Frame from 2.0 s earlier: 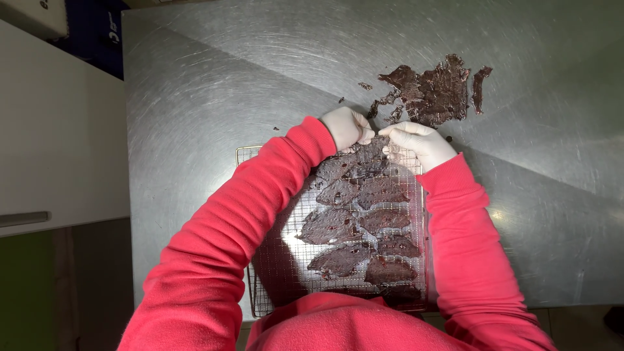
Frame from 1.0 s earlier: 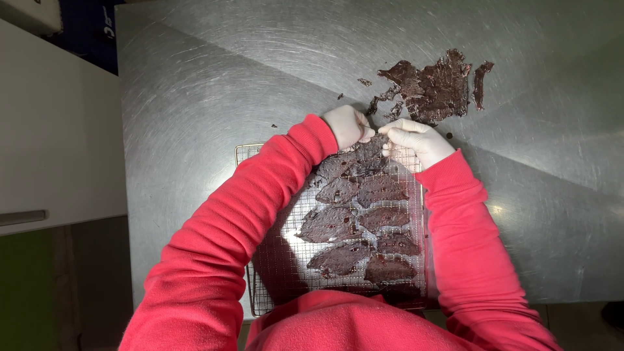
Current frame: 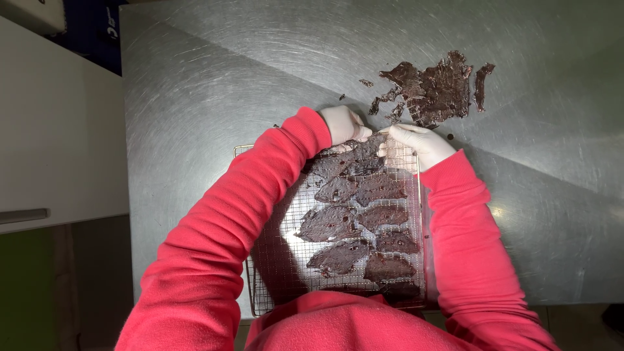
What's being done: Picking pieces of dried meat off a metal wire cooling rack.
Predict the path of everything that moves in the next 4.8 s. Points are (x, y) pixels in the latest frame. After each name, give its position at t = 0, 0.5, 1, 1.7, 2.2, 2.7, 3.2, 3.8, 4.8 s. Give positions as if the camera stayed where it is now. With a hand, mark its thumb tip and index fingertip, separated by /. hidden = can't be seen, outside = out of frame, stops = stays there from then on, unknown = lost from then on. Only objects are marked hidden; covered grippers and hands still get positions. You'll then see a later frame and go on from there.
left hand: (371, 135)/(364, 142) (372, 135)/(366, 141) (372, 135)/(368, 140) (358, 135)/(344, 138) (358, 133)/(357, 133) (346, 134)/(337, 141) (349, 140)/(347, 136) (349, 142)/(346, 138) (326, 138)/(326, 141)
right hand: (395, 128)/(384, 132) (396, 128)/(383, 132) (398, 126)/(384, 133) (408, 123)/(387, 128) (402, 124)/(387, 131) (404, 119)/(391, 125) (343, 110)/(350, 122) (346, 116)/(356, 135) (336, 123)/(348, 136)

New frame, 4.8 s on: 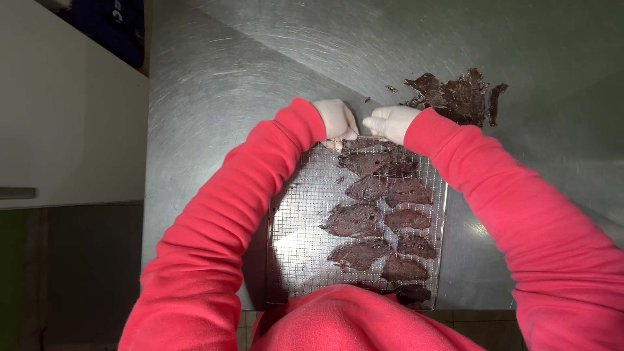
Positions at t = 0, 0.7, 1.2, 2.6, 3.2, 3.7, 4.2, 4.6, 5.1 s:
left hand: (355, 138)/(353, 140) (361, 136)/(353, 142) (361, 137)/(349, 143) (362, 136)/(356, 141) (352, 133)/(352, 142) (358, 136)/(356, 143) (342, 138)/(344, 147) stops
right hand: (364, 124)/(374, 138) (357, 124)/(362, 136) (358, 124)/(367, 135) (355, 122)/(358, 136) (356, 124)/(358, 138) (355, 127)/(358, 141) (350, 134)/(348, 140) (348, 136)/(353, 137) (350, 135)/(355, 137)

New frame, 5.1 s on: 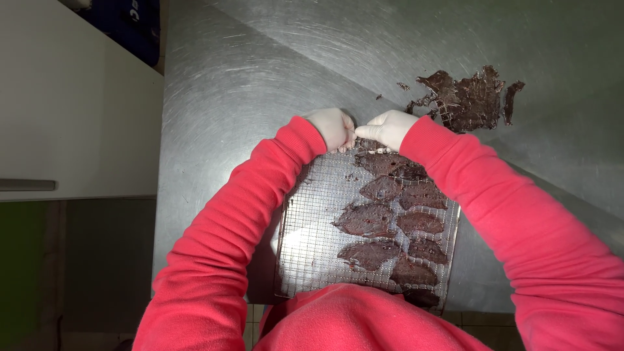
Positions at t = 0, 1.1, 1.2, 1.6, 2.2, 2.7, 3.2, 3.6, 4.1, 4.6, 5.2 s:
large dried meat slice: (384, 163) (384, 163) (384, 163) (384, 163) (384, 163) (384, 163) (384, 163) (384, 163) (369, 167) (379, 164) (386, 163)
thin dried meat scrap: hidden hidden hidden (375, 142) (377, 140) (381, 136) (380, 137) (379, 138) (395, 105) stops
left hand: (347, 137)/(351, 146) (342, 152)/(346, 149) (343, 153)/(347, 148) (351, 136)/(352, 145) (354, 129)/(359, 139) (358, 132)/(356, 140) (354, 151)/(360, 144) (356, 144)/(360, 144) (362, 138)/(343, 140) (352, 134)/(349, 138) (372, 147)/(357, 147)
right hand: (358, 133)/(363, 135) (354, 151)/(350, 143) (354, 149)/(352, 142) (383, 116)/(387, 112) (368, 132)/(366, 136) (371, 153)/(379, 139) (373, 124)/(373, 108) (368, 145)/(375, 126) (361, 150)/(366, 148) (365, 147)/(371, 150) (463, 120)/(477, 97)

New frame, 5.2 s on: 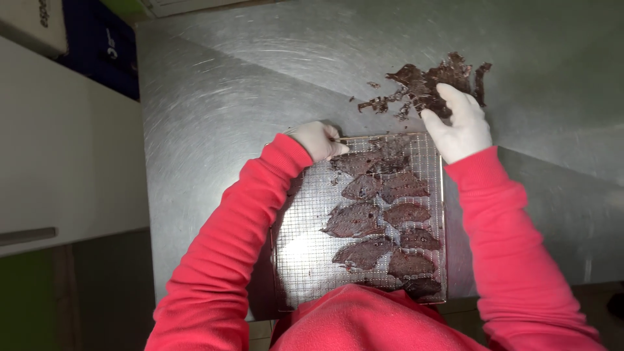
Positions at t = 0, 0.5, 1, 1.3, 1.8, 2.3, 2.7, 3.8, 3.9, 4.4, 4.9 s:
left hand: (348, 151)/(334, 153) (359, 143)/(343, 143) (378, 140)/(376, 144) (371, 140)/(375, 141) (371, 146)/(378, 145) (376, 142)/(373, 152) (381, 140)/(362, 154) (380, 139)/(361, 157) (380, 142)/(358, 158) (381, 142)/(357, 162) (377, 141)/(370, 155)
right hand: (428, 112)/(438, 87) (426, 145)/(419, 141) (427, 137)/(408, 138) (428, 137)/(410, 136) (438, 135)/(410, 145) (448, 136)/(419, 152) (452, 130)/(423, 154) (450, 128)/(417, 151) (452, 133)/(423, 153) (453, 134)/(428, 157) (449, 128)/(413, 150)

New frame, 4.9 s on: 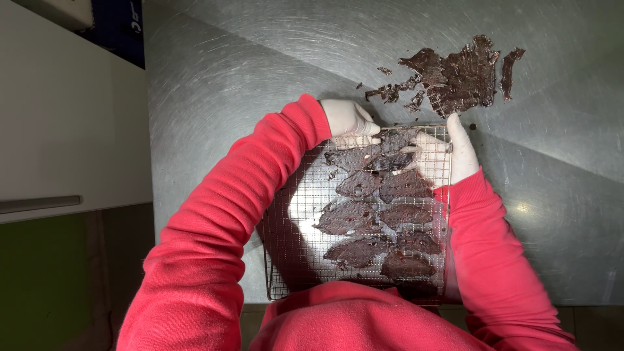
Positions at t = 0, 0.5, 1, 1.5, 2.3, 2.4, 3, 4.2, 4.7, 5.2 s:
left hand: (381, 129)/(373, 143) (380, 131)/(373, 139) (376, 138)/(345, 148) (373, 135)/(338, 144) (348, 121)/(343, 138) (341, 137)/(346, 137) (320, 172)/(307, 139) (327, 169)/(312, 136) stops
right hand: (461, 118)/(422, 140) (460, 120)/(422, 141) (463, 117)/(421, 143) (458, 114)/(418, 139) (396, 97)/(389, 90) (338, 120)/(349, 129) (320, 138)/(330, 145) (323, 140)/(335, 146) (325, 145)/(339, 146) (328, 150)/(341, 149)

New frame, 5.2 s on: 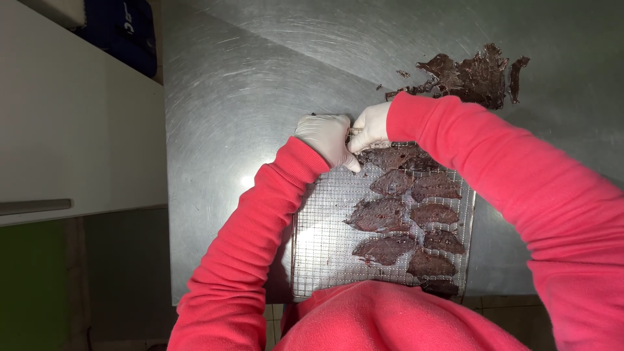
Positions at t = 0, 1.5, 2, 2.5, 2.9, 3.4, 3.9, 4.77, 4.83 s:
large dried meat slice: (392, 157) (373, 157) (387, 163) (386, 164) (383, 164) (383, 165) (387, 165) (481, 85) (494, 77)
right hand: (351, 151)/(364, 150) (377, 165)/(375, 142) (375, 159)/(376, 146) (369, 164)/(375, 152) (367, 160)/(373, 150) (368, 159)/(373, 148) (372, 157)/(373, 154) (456, 66)/(459, 64) (470, 59)/(473, 56)

